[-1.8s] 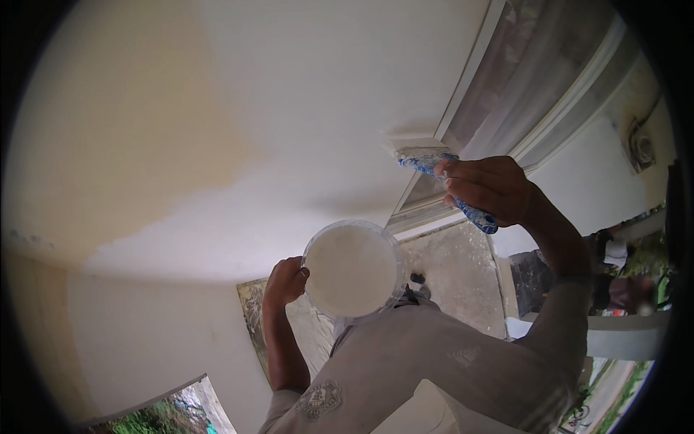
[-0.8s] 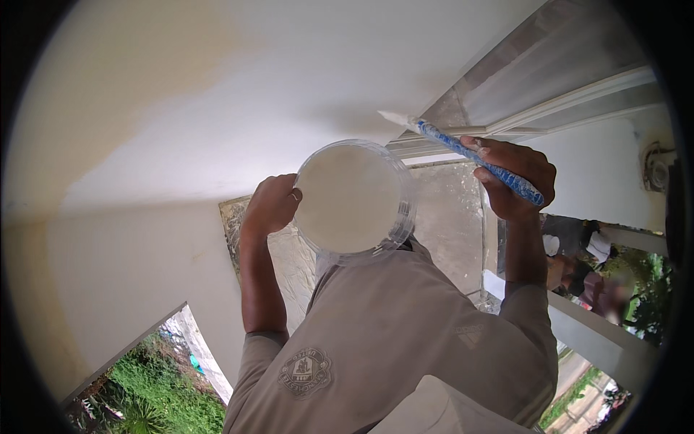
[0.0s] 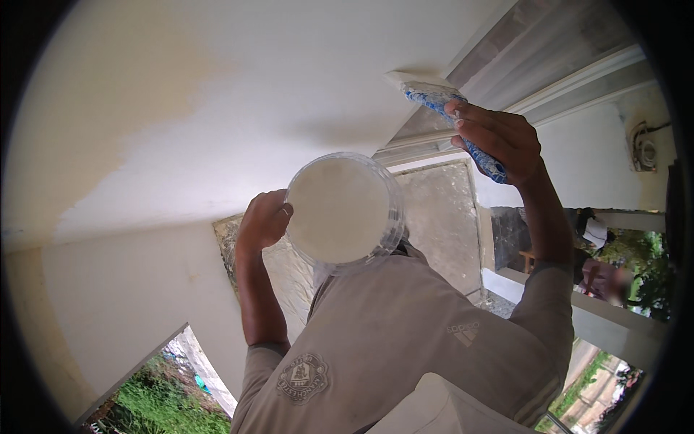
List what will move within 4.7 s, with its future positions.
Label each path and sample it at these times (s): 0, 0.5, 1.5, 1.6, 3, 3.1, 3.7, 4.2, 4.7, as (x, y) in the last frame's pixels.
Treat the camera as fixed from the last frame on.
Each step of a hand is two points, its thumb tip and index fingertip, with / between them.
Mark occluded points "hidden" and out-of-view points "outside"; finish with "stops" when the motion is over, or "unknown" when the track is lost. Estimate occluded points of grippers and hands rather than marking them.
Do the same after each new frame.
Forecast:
blue-handled paintbrush: (447, 112) (507, 85) (437, 124) (428, 123) (368, 181) (370, 183) (364, 183) (358, 177) (365, 169)
left hand: (287, 203)/(286, 209) (286, 204)/(285, 211) (290, 205)/(288, 211) (291, 204)/(289, 210) (294, 209)/(291, 216) (294, 210)/(291, 216) (296, 215)/(293, 220) (298, 222)/(296, 224) (296, 226)/(293, 229)
right hand: (457, 138)/(462, 122) (509, 135)/(528, 108) (451, 144)/(454, 124) (443, 142)/(438, 124) (377, 173)/(375, 170) (377, 175)/(375, 172) (367, 176)/(364, 169) (360, 177)/(359, 175) (367, 164)/(366, 162)

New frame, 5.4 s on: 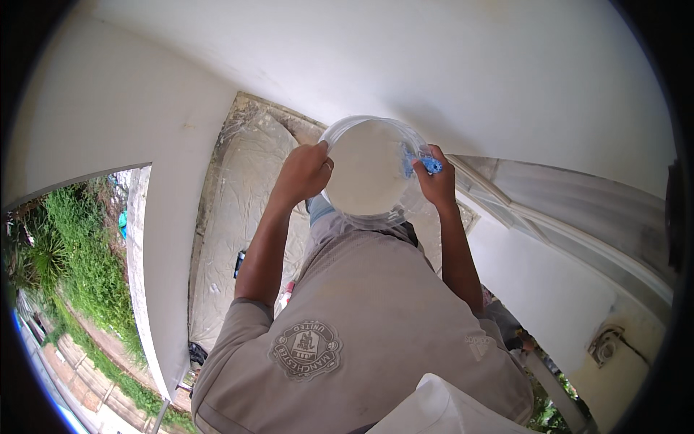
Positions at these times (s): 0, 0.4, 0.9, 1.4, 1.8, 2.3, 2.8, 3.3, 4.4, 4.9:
clear plastic paint tub: (372, 169) (369, 164) (366, 163) (366, 166) (361, 167) (367, 163) (367, 154) (367, 145) (366, 153) (371, 155)
left hand: (324, 161)/(321, 158) (328, 162)/(318, 145) (327, 179)/(305, 139) (340, 141)/(342, 113) (364, 133)/(359, 113) (346, 141)/(348, 113) (359, 222)/(354, 203) (335, 159)/(311, 129) (312, 151)/(322, 119) (313, 152)/(322, 125)
right hand: (415, 159)/(421, 154) (415, 163)/(419, 168) (413, 163)/(416, 167) (410, 165)/(413, 168) (408, 167)/(412, 167) (414, 164)/(418, 168) (417, 156)/(422, 157) (416, 154)/(423, 154) (414, 150)/(430, 134) (410, 180)/(421, 161)

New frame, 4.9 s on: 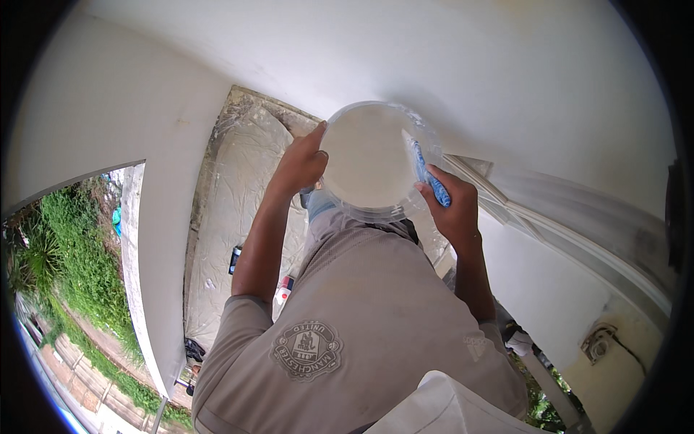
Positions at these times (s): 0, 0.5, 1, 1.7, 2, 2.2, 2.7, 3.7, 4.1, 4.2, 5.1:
clear plastic paint tub: (376, 157) (371, 157) (367, 165) (371, 164) (374, 165) (374, 163) (380, 156) (371, 156) (361, 158) stops
blue-handled paintbrush: (424, 174) (396, 200) (391, 200) (430, 175) (403, 188) (395, 189) (471, 170) (571, 93) hidden hidden hidden
left hand: (318, 154)/(326, 125) (314, 157)/(321, 129) (309, 165)/(319, 135) (315, 161)/(324, 131) (320, 164)/(324, 135) (320, 160)/(326, 131) (319, 143)/(330, 121) (311, 144)/(323, 118) stops
right hand: (417, 185)/(428, 166) (401, 219)/(400, 200) (396, 220)/(399, 205) (463, 174)/(452, 169) (414, 201)/(419, 191) (404, 200)/(408, 189) (488, 183)/(496, 168) (561, 128)/(606, 123) unknown

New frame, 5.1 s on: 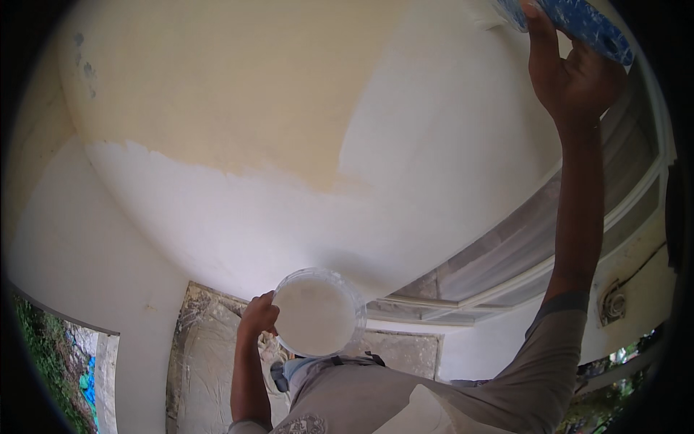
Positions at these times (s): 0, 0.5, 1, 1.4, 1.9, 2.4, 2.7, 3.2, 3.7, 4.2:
blue-handled paintbrush: (548, 11) (354, 237) (363, 222) (547, 26) (512, 27) (472, 64) (410, 190) (515, 24) (364, 239) (531, 92)
right hand: (511, 11)/(517, 0) (350, 259)/(356, 255) (372, 238)/(371, 225) (528, 26)/(533, 12) (503, 31)/(511, 15) (459, 94)/(472, 87) (404, 209)/(415, 204) (502, 43)/(512, 30) (361, 261)/(365, 254) (508, 99)/(526, 76)

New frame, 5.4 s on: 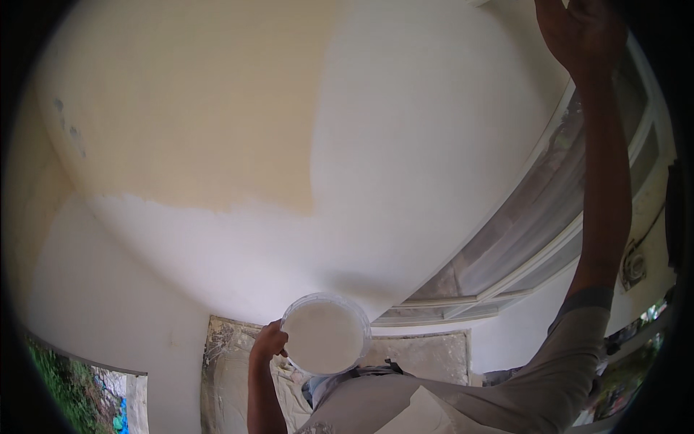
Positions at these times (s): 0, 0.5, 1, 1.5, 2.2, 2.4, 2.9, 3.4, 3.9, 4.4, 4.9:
blue-handled paintbrush: hidden (379, 224) (391, 23) (336, 224) (387, 161) (402, 150) (313, 219) (306, 224) (300, 228) (302, 232) (305, 236)
right hand: outside (372, 260)/(377, 251) (396, 45)/(390, 15) (329, 251)/(333, 244) (379, 191)/(373, 177) (393, 172)/(392, 150) (315, 228)/(313, 221) outside (294, 249)/(295, 241) outside (304, 252)/(302, 247)

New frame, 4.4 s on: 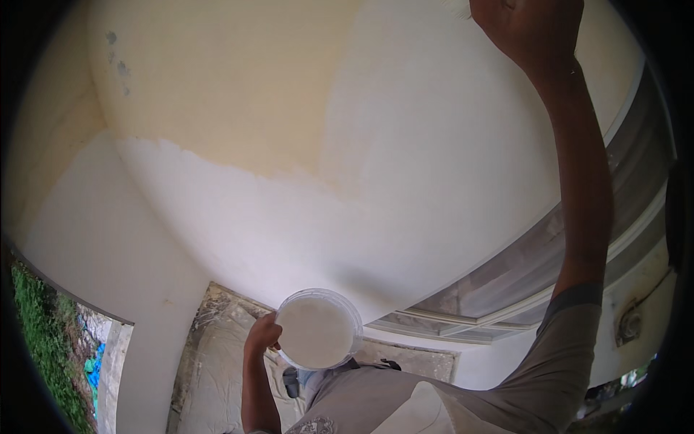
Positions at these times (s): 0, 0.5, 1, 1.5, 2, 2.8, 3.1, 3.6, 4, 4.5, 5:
blue-handled paintbrush: (330, 225) (331, 230) outside (344, 185) (391, 30) (429, 3) (342, 218) (389, 97) (384, 101) (339, 163) (363, 96)
right hand: outside (326, 246)/(326, 240) (419, 2)/outside (348, 190)/(341, 182) (385, 48)/(383, 37) outside (331, 238)/(336, 233) (394, 108)/(390, 87) (368, 117)/(370, 110) (342, 172)/(339, 160) (350, 111)/(353, 106)

